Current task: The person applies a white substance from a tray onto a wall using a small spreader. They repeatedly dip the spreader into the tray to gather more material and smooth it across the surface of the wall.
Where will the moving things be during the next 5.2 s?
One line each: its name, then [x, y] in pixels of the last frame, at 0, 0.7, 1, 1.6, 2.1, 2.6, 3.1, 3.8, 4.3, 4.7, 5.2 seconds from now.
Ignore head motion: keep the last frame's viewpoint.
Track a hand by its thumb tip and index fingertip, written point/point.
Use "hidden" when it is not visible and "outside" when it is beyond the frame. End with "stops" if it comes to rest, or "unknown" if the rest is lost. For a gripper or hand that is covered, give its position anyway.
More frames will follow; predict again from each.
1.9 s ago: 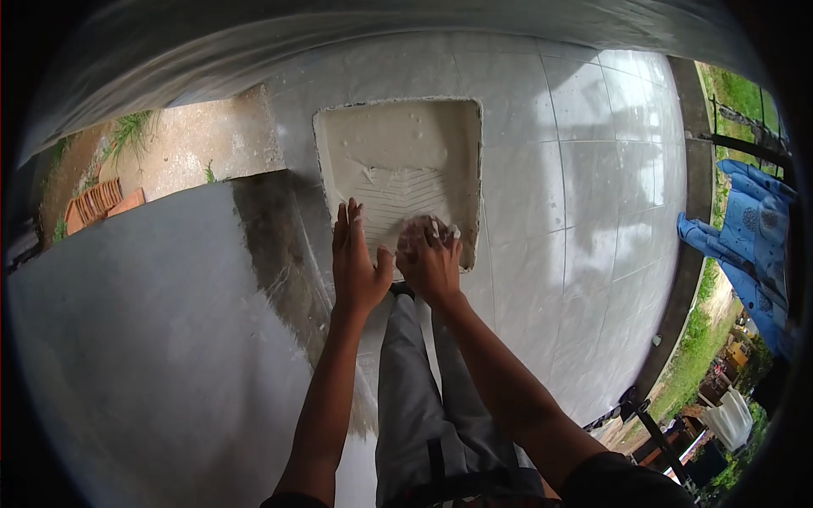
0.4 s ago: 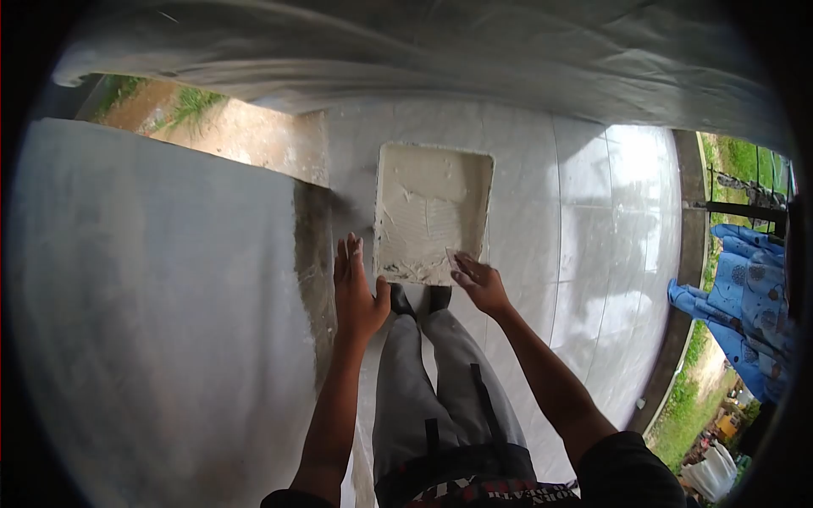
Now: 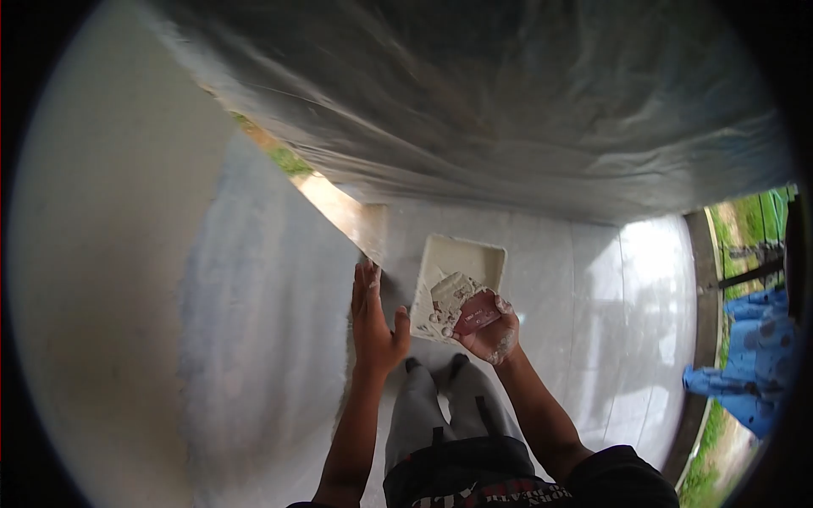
small pink plastic spreader: [465, 305] outside hidden hidden hidden hidden hidden hidden hidden hidden hidden
left hand: [399, 309]/[375, 271] outside unknown
right hand: [501, 296]/[459, 283] outside/[381, 486] unknown

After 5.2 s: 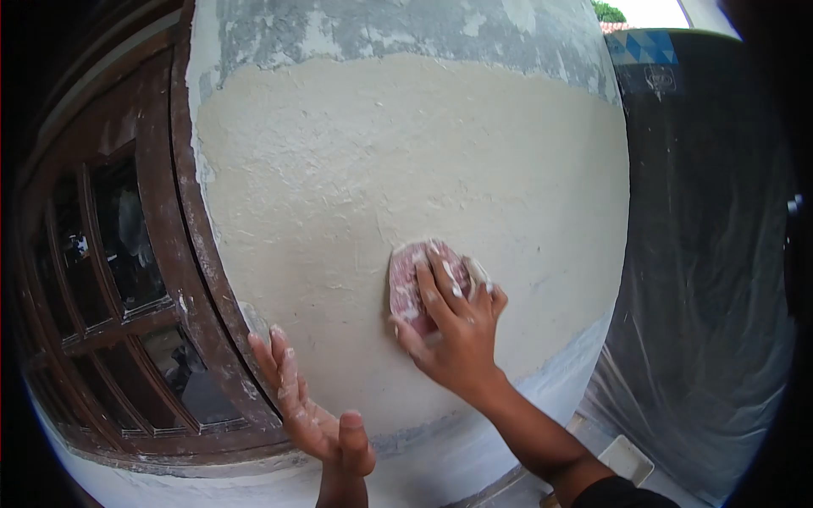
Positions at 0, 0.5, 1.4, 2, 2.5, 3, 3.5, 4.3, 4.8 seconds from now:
small pink plastic spreader: [424, 286] [411, 262] [413, 277] [417, 299] [442, 242] [598, 325] [627, 378] [542, 471] [531, 485]
right hand: [397, 313]/[417, 255] [390, 307]/[411, 245] [390, 316]/[410, 258] [396, 331]/[413, 273] [417, 292]/[443, 234] [576, 358]/[601, 310] [607, 392]/[631, 371] [529, 469]/[545, 467] [519, 482]/[528, 476]

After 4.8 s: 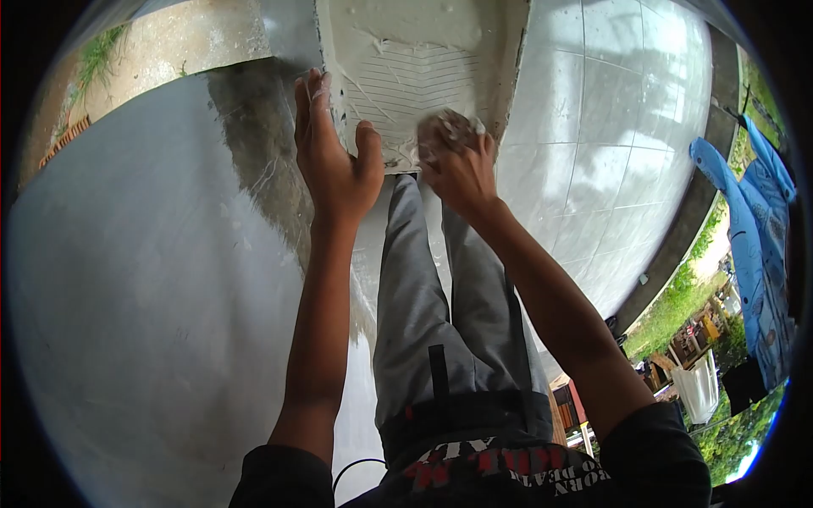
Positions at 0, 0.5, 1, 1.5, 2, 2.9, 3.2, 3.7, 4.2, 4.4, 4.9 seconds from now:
small pink plastic spreader: [446, 135] [433, 140] [460, 138] [533, 292] hidden hidden hidden hidden hidden hidden hidden
left hand: [364, 123]/[329, 76] [321, 151]/[281, 110] [325, 181]/[276, 139] [346, 461]/[190, 453] unknown
right hand: [421, 150]/[418, 124] [418, 153]/[408, 127] [452, 152]/[446, 124] [657, 288]/[481, 213] unknown

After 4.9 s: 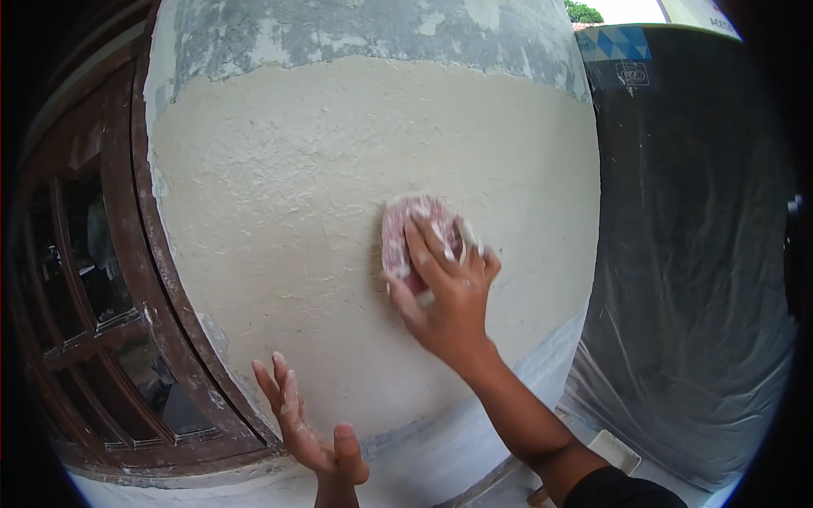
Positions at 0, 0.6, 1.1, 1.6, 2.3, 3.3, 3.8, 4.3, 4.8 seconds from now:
small pink plastic spreader: [418, 240] [414, 252] [384, 279] [376, 282] [414, 254] [425, 241] [436, 265] [433, 272] [539, 310]
left hand: [344, 429]/[283, 375] [354, 425]/[290, 368] [338, 447]/[270, 390] [316, 457]/[254, 402] [346, 453]/[277, 386] [379, 447]/[316, 390] [382, 411]/[322, 353] [403, 415]/[342, 359] [515, 384]/[487, 335]
right hand: [392, 289]/[407, 235] [390, 304]/[403, 250] [364, 321]/[375, 269] [355, 338]/[363, 285] [392, 312]/[405, 260] [404, 288]/[420, 237] [413, 300]/[429, 250] [410, 306]/[426, 258] [519, 346]/[536, 300]

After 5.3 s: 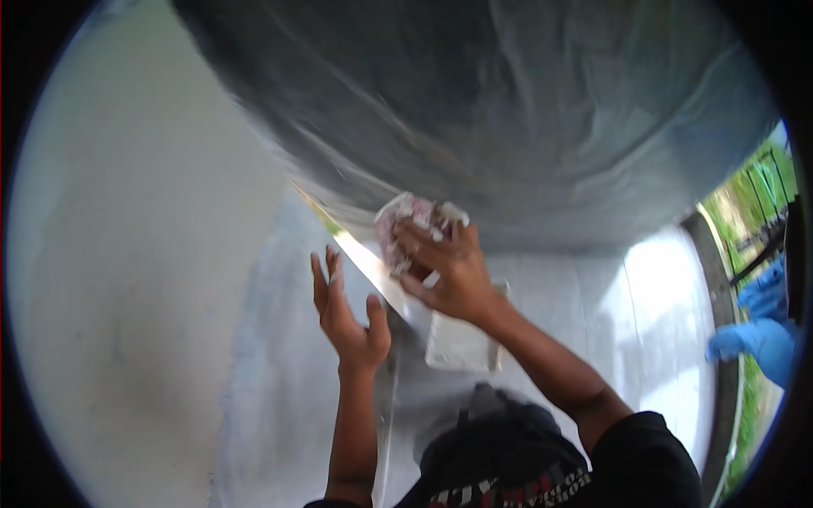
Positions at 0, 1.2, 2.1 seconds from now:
small pink plastic spreader: [406, 232] [480, 336] [466, 334]
left hand: [373, 295]/[336, 258] [444, 351]/[441, 332] [430, 331]/[424, 308]
right hand: [403, 280]/[401, 234] [470, 337]/[484, 333] [484, 325]/[466, 326]

